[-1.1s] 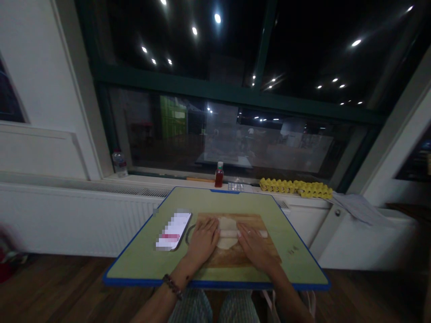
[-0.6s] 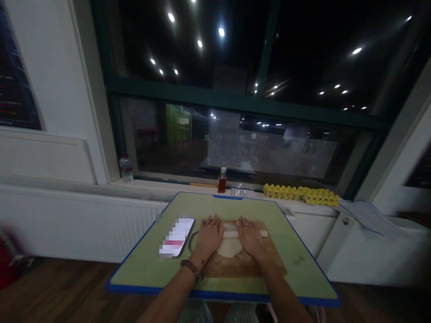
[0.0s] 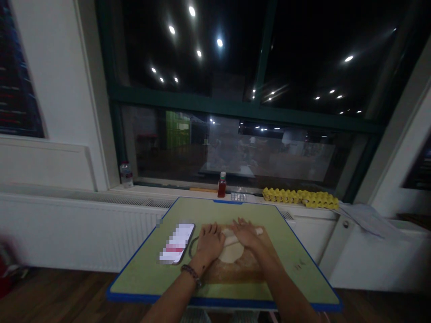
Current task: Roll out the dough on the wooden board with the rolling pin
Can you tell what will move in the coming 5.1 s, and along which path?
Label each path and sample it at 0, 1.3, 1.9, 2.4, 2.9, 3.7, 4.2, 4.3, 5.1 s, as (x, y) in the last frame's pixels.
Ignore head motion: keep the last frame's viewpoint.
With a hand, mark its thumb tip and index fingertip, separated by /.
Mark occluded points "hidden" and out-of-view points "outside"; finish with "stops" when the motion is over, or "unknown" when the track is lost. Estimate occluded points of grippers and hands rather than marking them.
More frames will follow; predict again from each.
wooden rolling pin: (234, 239) (237, 239) (239, 241) (240, 240) (242, 241) (244, 233) (245, 231) (245, 231) (241, 238)
left hand: (222, 235)/(221, 229) (232, 234)/(229, 225) (232, 232)/(229, 221) (240, 255)/(236, 232) (234, 266)/(235, 246) (236, 266)/(223, 243) (240, 257)/(229, 236) (240, 257)/(232, 236) (239, 247)/(245, 243)
right hand: (230, 227)/(231, 224) (231, 233)/(230, 229) (236, 231)/(233, 228) (231, 230)/(232, 224) (235, 241)/(232, 230) (242, 236)/(242, 232) (243, 233)/(244, 230) (243, 233)/(243, 230) (238, 242)/(237, 236)

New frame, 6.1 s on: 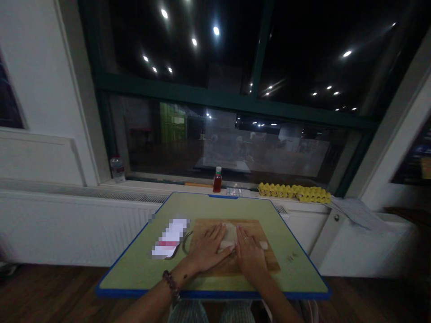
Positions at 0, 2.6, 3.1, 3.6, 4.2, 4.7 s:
wooden rolling pin: (234, 245) (233, 235) stops
left hand: (231, 247)/(226, 226) (224, 219)/(215, 208) (222, 218)/(215, 208) (221, 218)/(217, 218) (221, 219)/(217, 223) (222, 218)/(218, 222)
right hand: (239, 244)/(235, 230) (235, 215)/(237, 212) (238, 212)/(241, 212) (236, 212)/(237, 212) (233, 213)/(235, 218) (233, 214)/(234, 218)

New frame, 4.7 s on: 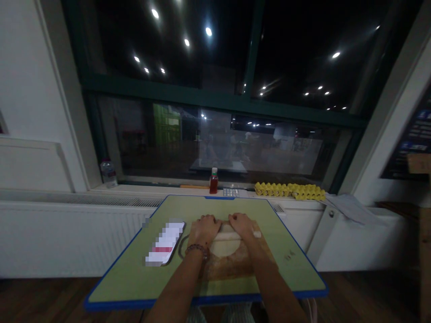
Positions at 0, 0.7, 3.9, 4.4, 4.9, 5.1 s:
wooden rolling pin: (230, 236) (230, 236) (230, 240) (231, 250) (228, 235) (227, 233)
left hand: (219, 220)/(215, 224) (218, 221)/(215, 225) (223, 226)/(219, 218) (228, 245)/(227, 231) (219, 220)/(215, 209) (220, 218)/(218, 208)
right hand: (230, 215)/(232, 220) (231, 216)/(233, 220) (231, 228)/(230, 226) (235, 241)/(229, 230) (231, 213)/(233, 212) (233, 212)/(234, 209)

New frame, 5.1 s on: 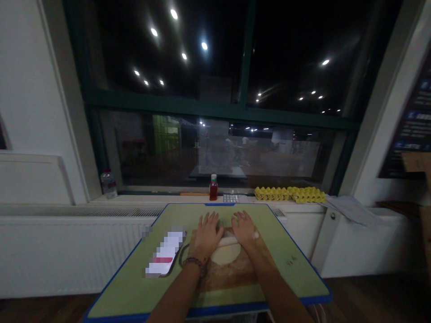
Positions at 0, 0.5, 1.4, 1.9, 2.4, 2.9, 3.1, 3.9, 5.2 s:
wooden rolling pin: (228, 240) (230, 239) (231, 256) (225, 253) (227, 256) (227, 257) (227, 259) (228, 252) (227, 258)
left hand: (221, 225)/(219, 215) (220, 224)/(218, 214) (221, 261)/(219, 242) (215, 257)/(215, 243) (215, 263)/(216, 244) (214, 266)/(217, 248) (213, 273)/(216, 252) (217, 252)/(216, 238) (215, 270)/(216, 251)
right hand: (234, 218)/(235, 215) (240, 222)/(241, 219) (247, 252)/(241, 240) (237, 254)/(233, 241) (241, 263)/(236, 247) (244, 261)/(237, 246) (246, 267)/(237, 250) (240, 253)/(236, 240) (242, 269)/(239, 249)

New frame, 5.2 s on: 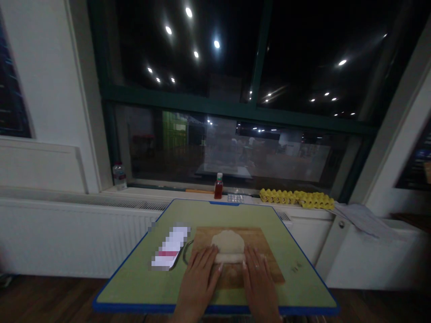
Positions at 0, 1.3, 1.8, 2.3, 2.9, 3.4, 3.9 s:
wooden rolling pin: (230, 257) (229, 246) (229, 249) (230, 256) stops
left hand: (218, 268)/(219, 249) (219, 244)/(217, 232) (221, 250)/(217, 239) (219, 268)/(221, 250) stops
right hand: (245, 269)/(242, 250) (238, 242)/(240, 233) (240, 247)/(239, 235) (240, 267)/(247, 248) stops

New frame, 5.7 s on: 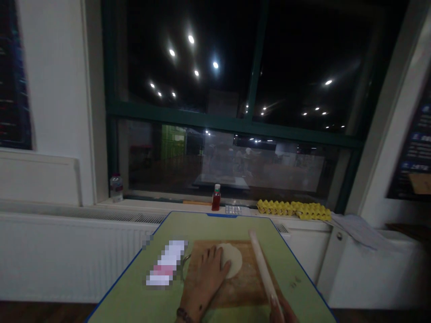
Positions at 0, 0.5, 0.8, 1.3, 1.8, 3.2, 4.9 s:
wooden rolling pin: hidden hidden hidden (243, 277) (232, 281) (229, 271) (228, 270)
left hand: (224, 262)/(222, 251) (222, 259)/(217, 255) (212, 248)/(212, 254) (205, 266)/(206, 270) (207, 263)/(210, 251) (210, 255)/(210, 246) (212, 256)/(213, 250)

